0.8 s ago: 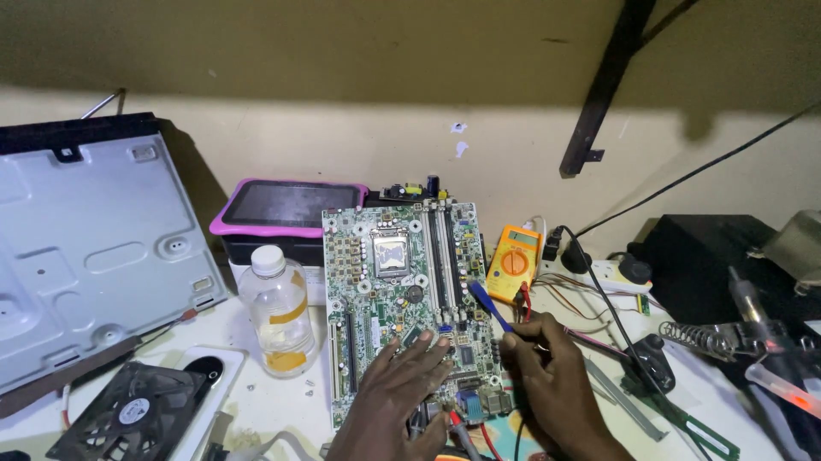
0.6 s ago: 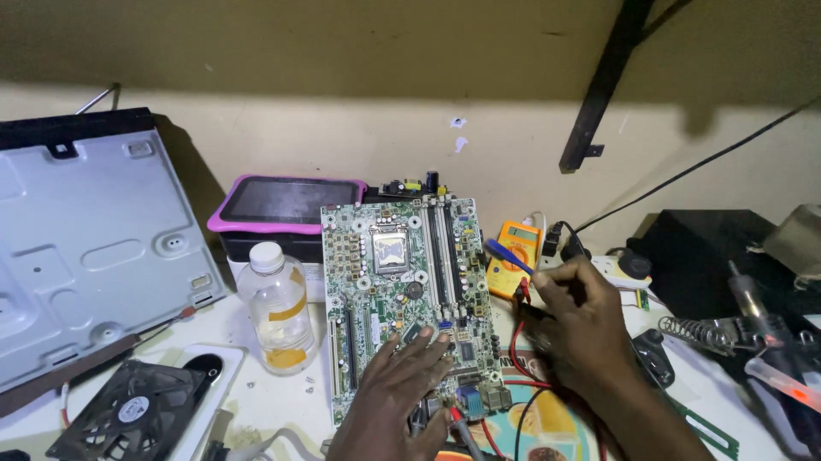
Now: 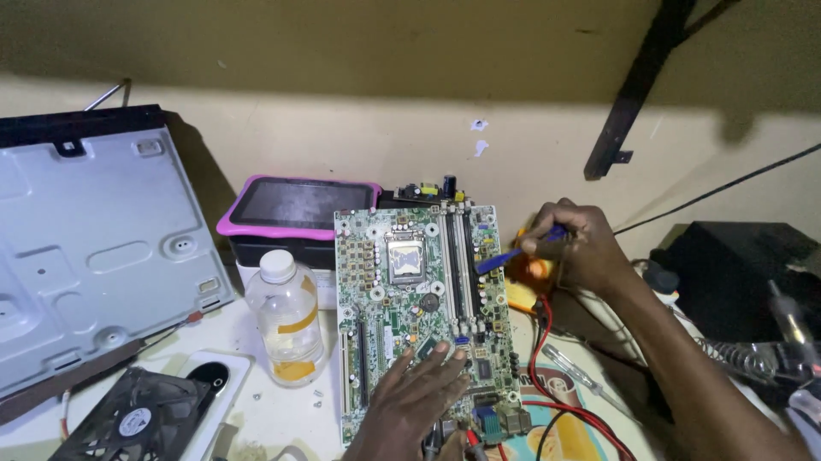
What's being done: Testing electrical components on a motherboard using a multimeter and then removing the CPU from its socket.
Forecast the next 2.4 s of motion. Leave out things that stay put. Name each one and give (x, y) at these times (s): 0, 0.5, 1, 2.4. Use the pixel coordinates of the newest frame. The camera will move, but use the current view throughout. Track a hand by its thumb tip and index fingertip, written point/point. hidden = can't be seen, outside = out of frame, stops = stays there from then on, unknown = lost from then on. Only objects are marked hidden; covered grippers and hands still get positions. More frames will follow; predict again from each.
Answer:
blue toothbrush: (523, 248) (538, 235) (525, 230) (647, 230)
left hand: (467, 431)/(470, 376) (468, 436)/(470, 378) (472, 442)/(472, 376) (346, 385)/(320, 344)
right hand: (533, 235)/(541, 238) (532, 240)/(542, 244) (527, 229)/(533, 229) (655, 270)/(639, 280)

